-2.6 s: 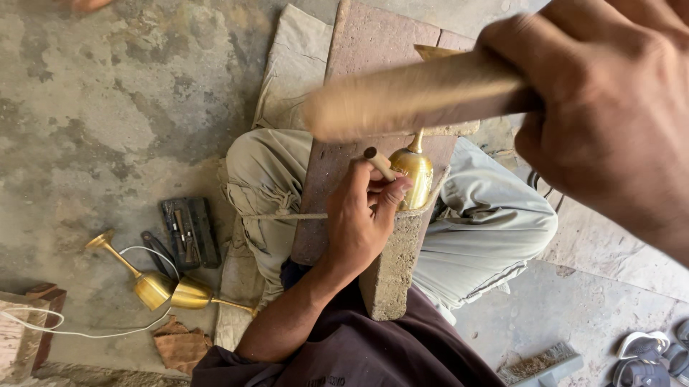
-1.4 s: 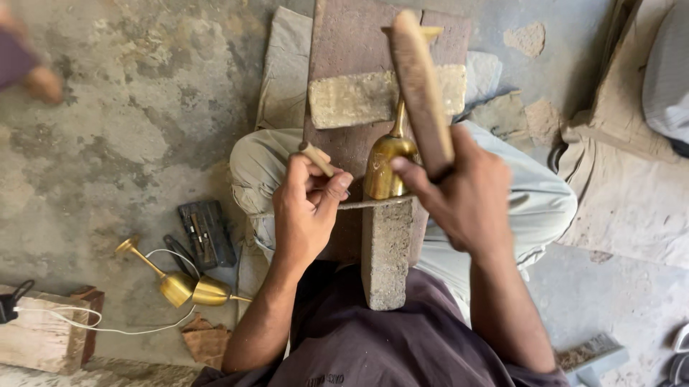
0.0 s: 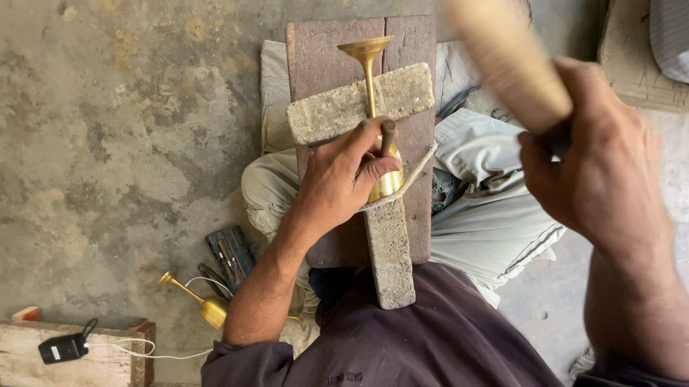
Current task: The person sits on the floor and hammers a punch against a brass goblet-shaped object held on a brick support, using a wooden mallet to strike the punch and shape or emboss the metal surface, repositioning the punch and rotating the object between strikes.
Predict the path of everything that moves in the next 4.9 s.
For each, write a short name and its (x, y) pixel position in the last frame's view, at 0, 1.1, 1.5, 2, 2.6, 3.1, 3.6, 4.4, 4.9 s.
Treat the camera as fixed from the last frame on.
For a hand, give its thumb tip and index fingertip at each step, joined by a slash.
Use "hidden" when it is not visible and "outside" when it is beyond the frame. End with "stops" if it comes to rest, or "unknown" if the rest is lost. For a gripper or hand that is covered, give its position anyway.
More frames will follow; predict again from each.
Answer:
wooden mallet stick: (527, 86) (556, 206) (526, 272) (537, 173) (471, 84) (436, 114) (442, 129) (532, 127) (501, 219)
metal punch: (388, 140) (411, 183) (400, 211) (369, 155) (375, 150) (360, 177) (379, 168) (410, 153) (449, 190)
left hand: (400, 163)/(392, 122) (398, 198)/(426, 168) (384, 198)/(419, 203) (386, 176)/(373, 147) (391, 170)/(377, 139) (380, 184)/(369, 179) (370, 178)/(358, 177) (417, 171)/(411, 151) (424, 192)/(454, 185)
right hand: (529, 121)/(552, 69) (534, 212)/(561, 198) (491, 262)/(542, 229) (522, 198)/(554, 173) (512, 87)/(491, 46) (462, 100)/(443, 65) (501, 126)/(470, 72) (565, 145)/(558, 105) (498, 230)/(519, 217)

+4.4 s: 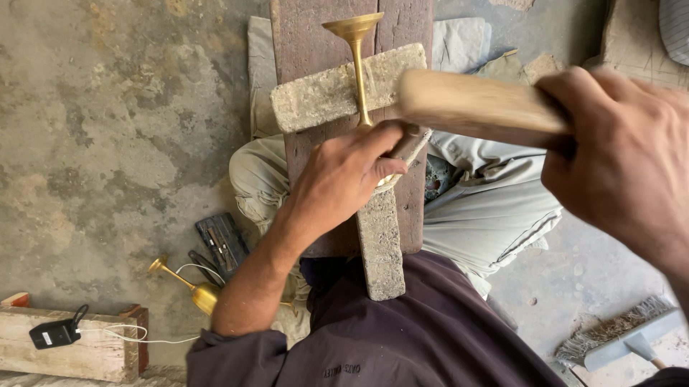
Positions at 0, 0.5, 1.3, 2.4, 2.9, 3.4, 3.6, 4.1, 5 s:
wooden mallet stick: (527, 116) (493, 210) (579, 198) (520, 122) (434, 136) (438, 143) (446, 145) (499, 127) (525, 195)
metal punch: (401, 142) (440, 181) (439, 175) (350, 143) hidden hidden hidden hidden (437, 169)
left hand: (407, 161)/(401, 140) (414, 183)/(445, 175) (414, 172)/(446, 160) (370, 153)/(356, 142) (360, 175)/(347, 175) (360, 179)/(355, 174) (364, 177)/(351, 175) (390, 172)/(378, 156) (415, 177)/(433, 162)
right hand: (561, 136)/(556, 93) (490, 220)/(512, 208) (501, 212)/(534, 194) (552, 127)/(544, 92) (464, 110)/(444, 78) (443, 128)/(427, 90) (459, 130)/(442, 85) (535, 132)/(520, 90) (509, 210)/(524, 194)

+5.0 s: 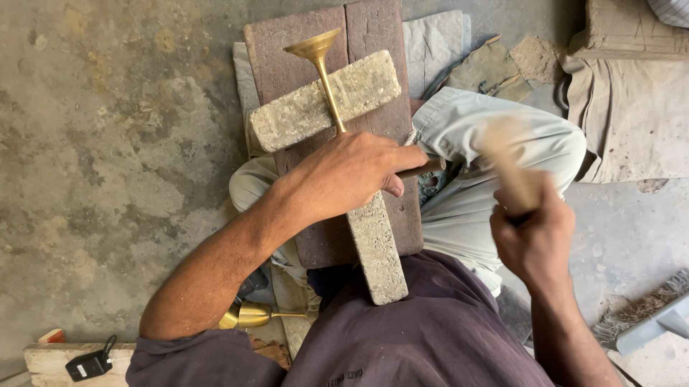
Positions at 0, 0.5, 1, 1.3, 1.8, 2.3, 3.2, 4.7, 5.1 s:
wooden mallet stick: (517, 183) (503, 200) (560, 132) (511, 124) (550, 114) (512, 202) (510, 223) (510, 203) (512, 203)
metal punch: (420, 169) (415, 183) (398, 155) (375, 156) (278, 194) (306, 297) outside hidden outside
dark blue cloth: (326, 279) (326, 279) (326, 279) (326, 279) (326, 279) (316, 289) outside hidden (425, 338)
left hand: (399, 180)/(415, 163) (386, 181)/(423, 174) (397, 180)/(391, 151) (386, 178)/(371, 155) (295, 196)/(284, 197) (322, 282)/(304, 265) outside unknown
right hand: (502, 200)/(516, 182) (509, 208)/(513, 188) (520, 170)/(547, 140) (523, 129)/(512, 108) (512, 156)/(540, 119) (484, 207)/(510, 191) (472, 234)/(499, 215) (469, 205)/(499, 189) (471, 204)/(500, 190)

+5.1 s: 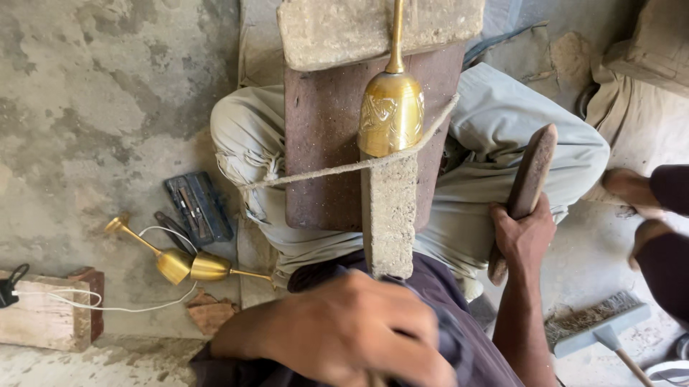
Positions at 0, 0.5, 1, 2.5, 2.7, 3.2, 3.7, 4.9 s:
wooden mallet stick: (523, 200) (442, 225) (442, 225) (442, 225) (442, 225) (529, 163) (532, 74) (603, 111)
metal punch: (377, 379) (283, 259) (280, 245) (288, 220) (303, 179) (391, 103) hidden (425, 94)
dark blue cloth: (444, 328) (308, 248) (316, 245) stops
left hand: (395, 374)/(417, 369) (279, 270)/(282, 245) (291, 251)/(280, 230) (304, 221)/(291, 206) (324, 185)/(295, 164) (421, 128)/(403, 94) (434, 125)/(414, 99) (430, 128)/(423, 81)
right hand: (488, 192)/(520, 184) (426, 127)/(452, 106) (396, 167)/(427, 67) (559, 173)/(672, 126) (435, 204)/(460, 148) (509, 194)/(530, 177) (637, 72)/(664, 2) (599, 149)/(642, 118)

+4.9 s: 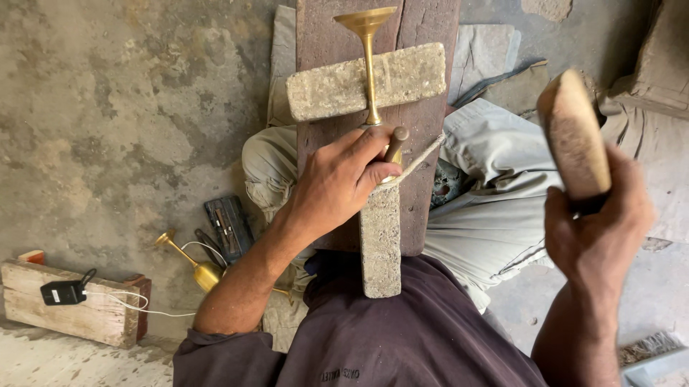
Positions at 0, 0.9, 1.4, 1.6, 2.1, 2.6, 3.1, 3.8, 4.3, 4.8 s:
wooden mallet stick: (579, 151) (487, 94) (545, 68) (585, 79) (568, 102) (446, 84) (526, 89) (632, 65) (470, 71) (506, 142)
metal punch: (395, 145) (362, 157) (390, 143) (415, 145) (334, 129) (345, 159) (390, 135) (417, 123) (358, 142) (337, 143)
left hand: (401, 171)/(392, 136) (382, 171)/(367, 163) (396, 164)/(391, 140) (395, 160)/(408, 142) (362, 146)/(349, 132) (370, 162)/(355, 158) (401, 150)/(392, 125) (408, 147)/(418, 111) (377, 155)/(365, 144) (365, 149)/(355, 143)
right hand: (564, 187)/(596, 161) (526, 113)/(469, 58) (568, 106)/(526, 48) (579, 124)/(560, 64) (584, 132)/(584, 68) (497, 96)/(445, 23) (573, 102)/(543, 36) (575, 125)/(586, 77) (495, 64)/(461, 20) (543, 135)/(524, 83)

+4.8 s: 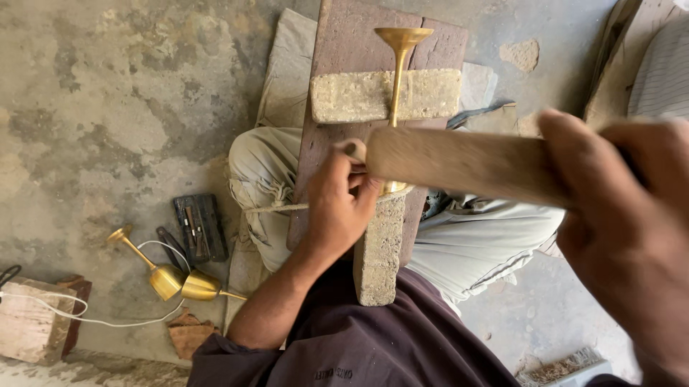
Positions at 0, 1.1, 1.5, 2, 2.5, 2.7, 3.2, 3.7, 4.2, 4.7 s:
wooden mallet stick: (522, 172) (534, 204) (547, 182) (489, 86) (444, 124) (422, 113) (474, 108) (558, 188) (545, 161) (445, 102)
metal punch: (356, 154) (455, 180) (451, 179) (375, 149) (375, 155) (375, 157) (376, 163) (445, 177) (426, 168) (363, 155)
left hand: (386, 162)/(373, 156) (428, 166)/(475, 162) (424, 175)/(454, 166) (393, 167)/(383, 152) (374, 180)/(365, 173) (377, 177)/(365, 179) (391, 173)/(382, 156) (422, 155)/(448, 161) (401, 165)/(429, 158) (378, 168)/(369, 159)
right hand: (571, 170)/(566, 123) (517, 218)/(526, 208) (510, 204)/(522, 192) (524, 103)/(520, 71) (467, 104)/(444, 68) (449, 92)/(416, 49) (527, 97)/(483, 58) (562, 197)/(577, 157) (546, 168)/(557, 136) (470, 89)/(446, 55)

